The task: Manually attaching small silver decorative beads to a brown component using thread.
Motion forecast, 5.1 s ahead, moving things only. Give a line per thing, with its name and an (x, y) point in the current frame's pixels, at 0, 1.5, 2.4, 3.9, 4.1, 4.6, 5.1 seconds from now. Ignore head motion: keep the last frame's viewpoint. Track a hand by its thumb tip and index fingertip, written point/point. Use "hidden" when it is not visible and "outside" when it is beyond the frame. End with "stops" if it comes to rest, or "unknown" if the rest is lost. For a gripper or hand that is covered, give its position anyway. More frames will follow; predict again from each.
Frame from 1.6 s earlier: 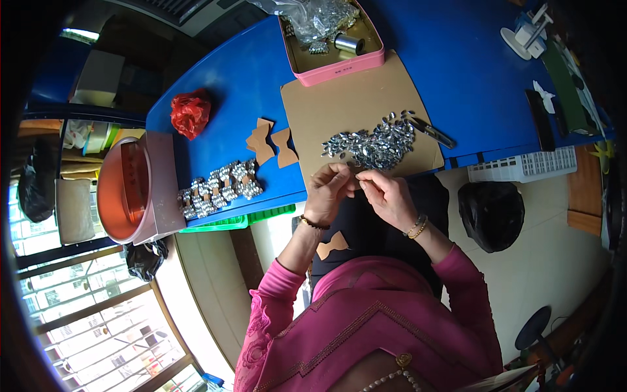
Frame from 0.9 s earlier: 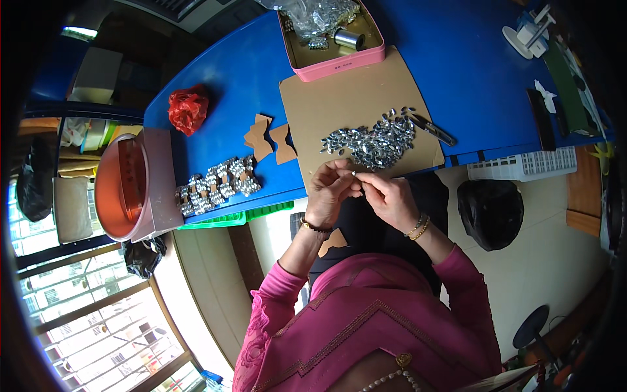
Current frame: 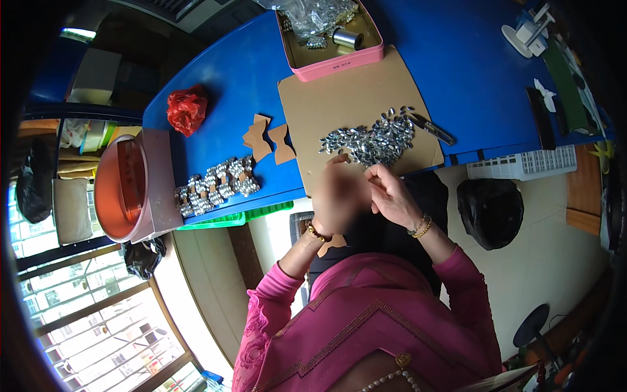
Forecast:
brown bow-shaped piece: (333, 242) (333, 242) (333, 242) (333, 242) (333, 242) (327, 242) (241, 247)
needle with thin thread: (367, 177) (358, 171) (363, 175) (361, 200) (361, 219) (426, 238) (468, 249)
left hand: (360, 186)/(346, 158) (352, 173)/(352, 170) (337, 153)/(337, 150) (364, 206)/(365, 206) (355, 233)/(357, 234) (336, 253)/(342, 250) (251, 236)/(259, 233)
right hand: (365, 185)/(368, 186) (367, 177)/(364, 173) (366, 179)/(368, 179) (364, 198)/(366, 196) (365, 212)/(369, 213) (342, 241)/(346, 240) (460, 223)/(453, 221)

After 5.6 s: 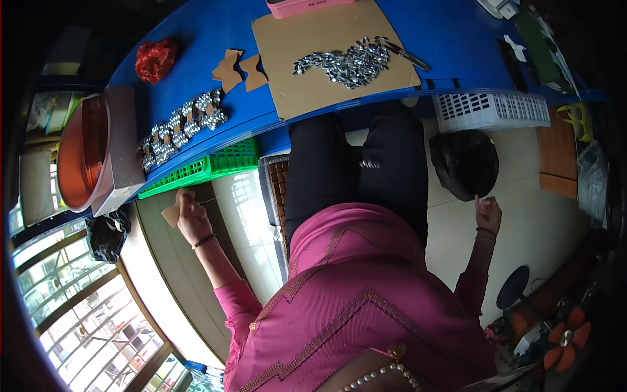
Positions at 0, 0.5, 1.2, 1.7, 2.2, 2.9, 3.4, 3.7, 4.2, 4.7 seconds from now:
brown bow-shaped piece: (175, 213) (320, 159) (325, 156) (326, 157) (337, 169) (352, 186) (335, 163) (325, 149) (283, 138) (313, 137)
bunch of strung silver beads: (369, 164) (357, 182) (357, 178) (358, 179) hidden hidden hidden (349, 168) (305, 158) (332, 156)
needle with thin thread: (477, 198) (352, 160) (354, 157) (355, 156) (358, 162) (363, 168) (422, 149) (471, 151) (505, 174) (452, 170)
left hand: (182, 193)/(186, 187) (336, 164)/(341, 171) (342, 168)/(347, 164) (342, 169)/(345, 159) (347, 175)/(354, 162) (353, 186)/(361, 167) (348, 166)/(354, 160) (335, 159)/(342, 159) (298, 148)/(302, 146) (318, 154)/(323, 157)
right hand: (492, 194)/(491, 193) (364, 167)/(362, 163) (364, 162)/(362, 156) (364, 162)/(361, 156) (366, 162)/(365, 158) (365, 160)/(365, 161) (445, 141)/(442, 141) (499, 155)/(501, 163) (521, 182)/(520, 191) (465, 159)/(464, 153)

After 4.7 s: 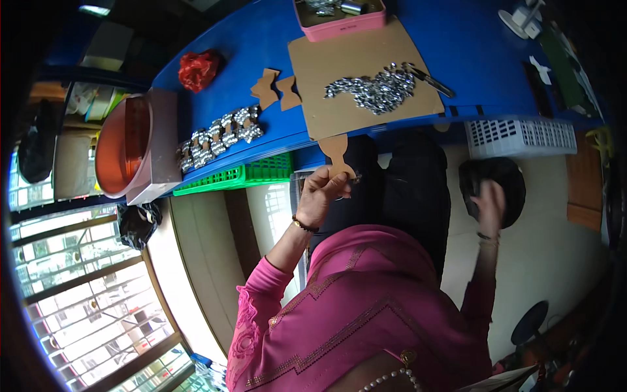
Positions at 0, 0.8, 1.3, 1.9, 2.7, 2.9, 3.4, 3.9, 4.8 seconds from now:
brown bow-shaped piece: (337, 159) (316, 143) (305, 165) (285, 139) (253, 226) (305, 224) (269, 153) (276, 137) (368, 185)
bunch of strung silver beads: (356, 177) (367, 181) (371, 158) (344, 132) (348, 199) (318, 232) hidden hidden (370, 212)
needle with thin thread: (474, 198) (363, 199) (397, 191) (488, 210) (466, 195) (472, 198) (485, 203) (502, 245) hidden
left hand: (343, 175)/(347, 177) (326, 157)/(332, 158) (320, 163)/(322, 158) (297, 153)/(309, 155) (271, 259)/(269, 249) (308, 242)/(310, 223) (274, 169)/(275, 153) (275, 152)/(276, 148) (362, 200)/(367, 205)
right hand: (487, 187)/(487, 181) (367, 203)/(371, 199) (404, 195)/(403, 182) (495, 207)/(495, 211) (480, 194)/(481, 197) (487, 191)/(487, 194) (497, 205)/(498, 209) (513, 244)/(511, 249) (375, 217)/(377, 213)

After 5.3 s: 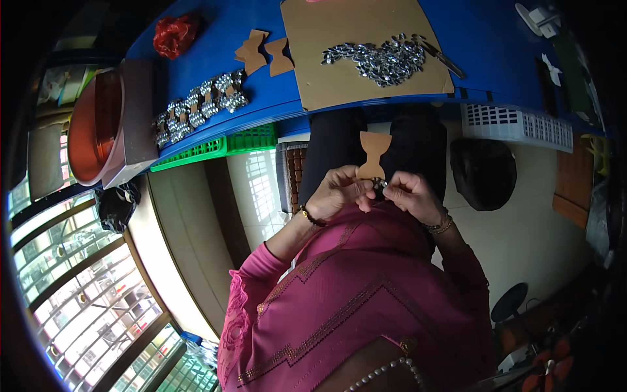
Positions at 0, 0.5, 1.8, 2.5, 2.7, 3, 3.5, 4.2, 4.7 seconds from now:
needle with thin thread: hidden hidden (388, 203) (401, 194) (400, 195) (396, 200) (386, 186) (391, 190) (405, 182)
left hand: (367, 180)/(372, 182) (370, 179)/(376, 184) (380, 192)/(381, 184) (377, 190)/(379, 189) (376, 186)/(379, 186) (380, 183)/(381, 186) (379, 180)/(378, 184) (382, 183)/(382, 187) (382, 181)/(385, 185)
right hand: (385, 192)/(391, 198) (386, 183)/(388, 188) (388, 186)/(393, 191) (400, 184)/(403, 187) (398, 181)/(398, 178) (393, 185)/(391, 171) (396, 184)/(393, 181) (397, 192)/(396, 191) (412, 182)/(419, 177)

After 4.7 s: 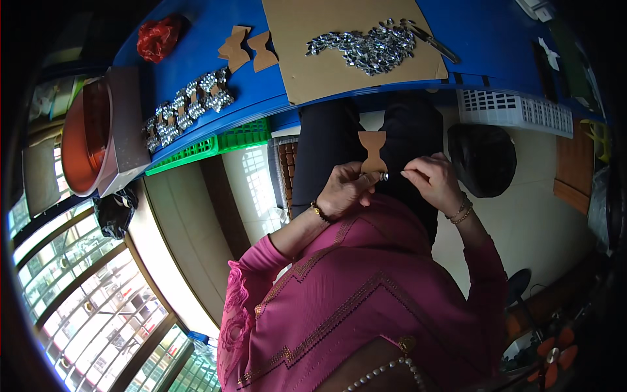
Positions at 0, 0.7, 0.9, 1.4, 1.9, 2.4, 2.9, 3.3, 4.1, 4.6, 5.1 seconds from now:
brown bow-shaped piece: (373, 153) (379, 156) (376, 158) (365, 159) (378, 198) (370, 209) (369, 210) (371, 208) (376, 157) stops
needle with thin thread: (400, 173) (389, 180) (394, 176) (405, 167) (395, 174) (381, 184) (381, 186) (382, 187) (394, 184) stops
left hand: (375, 174)/(379, 177) (380, 181)/(382, 179) (382, 189)/(382, 185) (373, 186)/(378, 177) (367, 190)/(376, 178) (360, 194)/(371, 182) (360, 198)/(372, 185) (365, 197)/(374, 185) (378, 183)/(383, 183) stops
right hand: (408, 173)/(414, 167) (389, 184)/(399, 187) (387, 186)/(396, 189) (409, 169)/(415, 172) (407, 169)/(410, 168) (393, 187)/(403, 188) (397, 189)/(405, 191) (399, 190)/(405, 192) (399, 185)/(400, 183) stops

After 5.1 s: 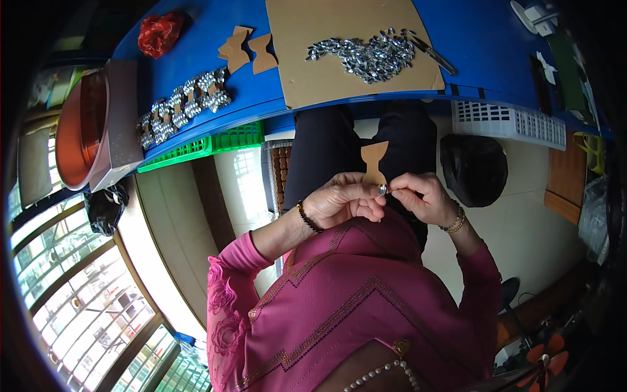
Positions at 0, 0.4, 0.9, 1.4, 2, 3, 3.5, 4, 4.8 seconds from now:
brown bow-shaped piece: (373, 165) (374, 164) (371, 162) (368, 161) (365, 155) (300, 130) (324, 140) (330, 141) (349, 158)
bunch of strung silver beads: (383, 189) (384, 190) (385, 190) (387, 189) hidden (318, 144) (341, 153) (345, 153) (355, 170)
needle with thin thread: (390, 190) (390, 189) (388, 189) hidden hidden hidden (350, 154) (353, 153) (362, 171)
right hand: (395, 193)/(394, 190) (393, 191)/(391, 189) (396, 190)/(394, 188) (391, 189)/(388, 177) (386, 175)/(385, 164) (446, 176)/(444, 171) (361, 160)/(361, 156) stops

